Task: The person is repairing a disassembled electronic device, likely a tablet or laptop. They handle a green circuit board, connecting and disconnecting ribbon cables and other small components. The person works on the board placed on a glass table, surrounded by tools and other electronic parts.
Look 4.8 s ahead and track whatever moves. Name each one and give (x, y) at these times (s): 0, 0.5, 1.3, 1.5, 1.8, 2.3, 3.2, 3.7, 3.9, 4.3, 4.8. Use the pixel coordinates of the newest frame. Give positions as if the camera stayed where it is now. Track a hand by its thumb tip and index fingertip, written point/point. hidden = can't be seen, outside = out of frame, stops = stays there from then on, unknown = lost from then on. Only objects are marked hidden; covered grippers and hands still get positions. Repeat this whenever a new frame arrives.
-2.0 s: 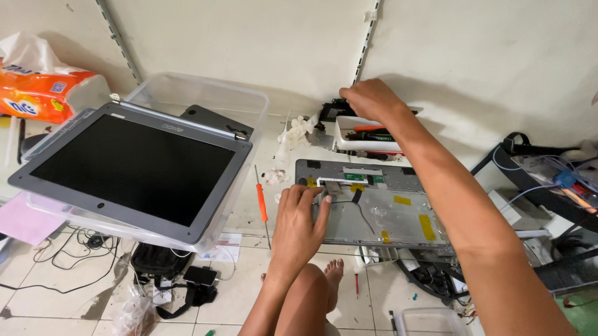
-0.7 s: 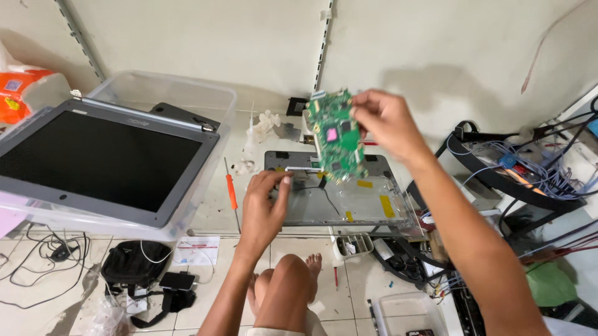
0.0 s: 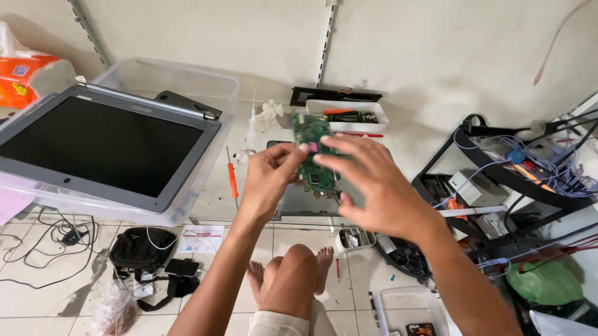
green motherboard with white ribbon cable: (315, 154) (339, 124) (392, 136) (389, 150) (384, 162) (383, 170) (376, 192) stops
small black daughterboard: hidden hidden (276, 165) (274, 164) (275, 171) (277, 174) (282, 187) (283, 189) (289, 185) (301, 178) (301, 178)
left hand: (305, 149)/(308, 153) (307, 144)/(310, 138) (274, 164)/(273, 158) (270, 163)/(270, 156) (265, 171)/(269, 165) (270, 174)/(276, 169) (265, 203)/(277, 200) (289, 196)/(291, 189) (323, 198)/(324, 187) (335, 203)/(336, 194) (339, 201)/(341, 194)
right hand: (348, 191)/(314, 159) (362, 142)/(352, 121) (425, 130)/(419, 126) (426, 137)/(419, 135) (419, 151)/(414, 146) (420, 170)/(420, 155) (413, 193)/(413, 171) (412, 188)/(410, 178) (412, 186)/(410, 176) (415, 191)/(408, 180) (417, 194)/(409, 183)

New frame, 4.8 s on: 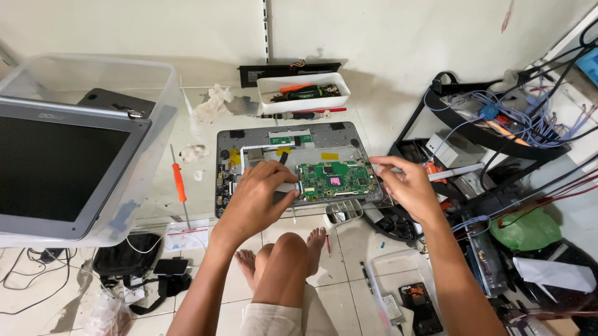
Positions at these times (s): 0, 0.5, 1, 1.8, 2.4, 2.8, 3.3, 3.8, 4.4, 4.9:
green motherboard with white ribbon cable: (336, 179) (336, 179) (336, 179) (326, 184) (325, 185) (324, 186) (321, 186) (319, 187) (326, 151) (330, 148)
small black daughterboard: (226, 184) (226, 184) (226, 184) (226, 184) (226, 184) (226, 184) (197, 195) (191, 196) (189, 158) (199, 157)
left hand: (294, 193)/(296, 185) (296, 193)/(298, 184) (296, 191)/(299, 181) (284, 194)/(286, 187) (283, 198)/(285, 188) (271, 192)/(279, 173) (215, 207)/(201, 192) (213, 206)/(203, 190) (205, 163)/(197, 149) (206, 161)/(200, 147)
right hand: (383, 172)/(374, 160) (381, 174)/(370, 158) (380, 169)/(364, 158) (378, 186)/(370, 174) (376, 183)/(364, 172) (341, 202)/(342, 169) (330, 211)/(329, 174) (326, 210)/(329, 166) (343, 134)/(342, 127) (354, 125)/(355, 125)

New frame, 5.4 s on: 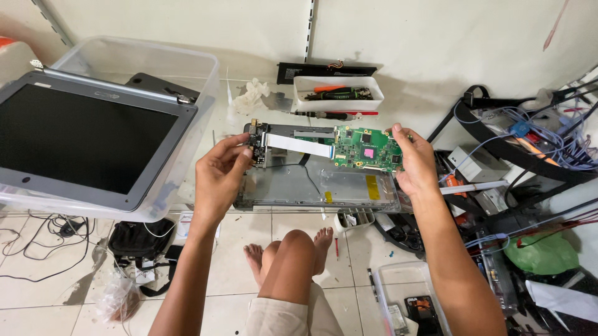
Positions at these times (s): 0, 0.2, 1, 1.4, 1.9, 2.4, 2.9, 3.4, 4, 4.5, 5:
green motherboard with white ribbon cable: (368, 149) (369, 150) (350, 155) (278, 146) (288, 181) (272, 181) (272, 181) (290, 175) (290, 176) (282, 189) (283, 190)
small black daughterboard: (258, 145) (262, 147) (255, 140) (228, 59) (326, 94) (359, 140) (399, 172) (399, 170) (400, 171) (383, 188) (379, 189)
left hand: (250, 154)/(249, 135) (253, 158)/(246, 132) (244, 150)/(244, 132) (206, 67)/(215, 50) (315, 106)/(317, 83) (354, 156)/(354, 138) (311, 172)/(322, 153) (269, 192)/(267, 165) (270, 174)/(269, 160) (255, 195)/(263, 193) (263, 189)/(277, 182)
right hand: (397, 125)/(392, 133) (398, 126)/(394, 134) (373, 121)/(372, 132) (296, 141)/(293, 143) (292, 175)/(299, 144) (393, 132)/(357, 135) (397, 156)/(381, 154) (395, 156)/(383, 153) (402, 162)/(395, 152) (391, 202)/(384, 185) (407, 197)/(392, 188)

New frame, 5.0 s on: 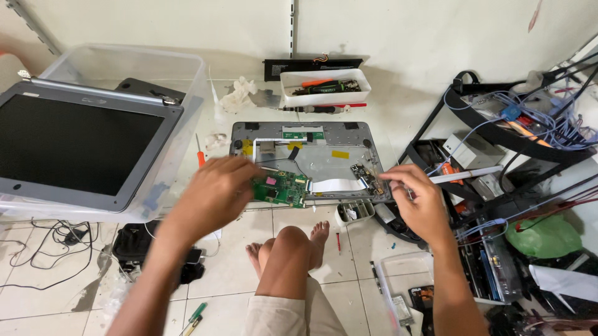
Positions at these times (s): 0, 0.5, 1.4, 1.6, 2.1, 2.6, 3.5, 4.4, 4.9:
small black daughterboard: (367, 179) (374, 181) (379, 176) stops
left hand: (249, 185)/(263, 177) (368, 196)/(357, 181) (365, 186)/(362, 176) (368, 186)/(364, 176) (370, 182)/(366, 174) (370, 183)/(365, 175) (371, 185)/(370, 168) (376, 188)/(371, 162) (378, 188)/(370, 160)
right hand: (395, 186)/(379, 178) (402, 183)/(383, 179) (406, 189)/(389, 182) (402, 189)/(392, 184) (397, 187)/(390, 185) (405, 189)/(390, 187) (404, 188)/(385, 181) (397, 183)/(381, 170) (397, 179)/(381, 169)

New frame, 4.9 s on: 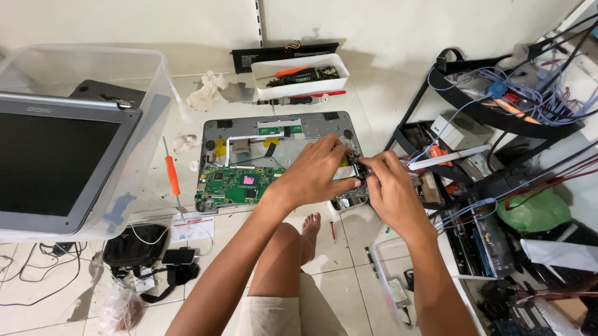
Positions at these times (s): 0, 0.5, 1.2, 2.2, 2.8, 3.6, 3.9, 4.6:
left hand: (356, 183)/(347, 153) (356, 184)/(350, 156) (350, 179)/(348, 166) (349, 179)/(348, 169) (347, 176)/(345, 164) stops

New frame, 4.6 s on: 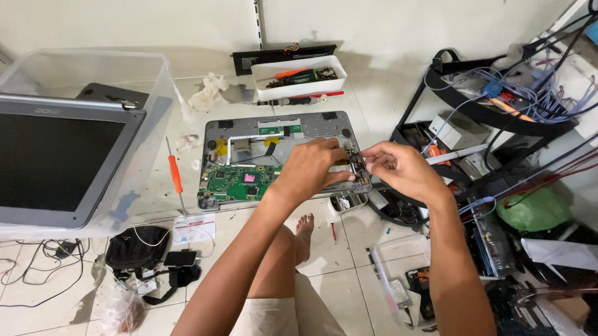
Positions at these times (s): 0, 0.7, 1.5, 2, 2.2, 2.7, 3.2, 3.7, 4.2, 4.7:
right hand: (371, 169)/(362, 157) (370, 174)/(362, 162) (369, 175)/(363, 164) (373, 169)/(364, 162) (372, 169)/(364, 163) (365, 173)/(366, 171) (360, 162)/(364, 171) (354, 154)/(359, 160) stops

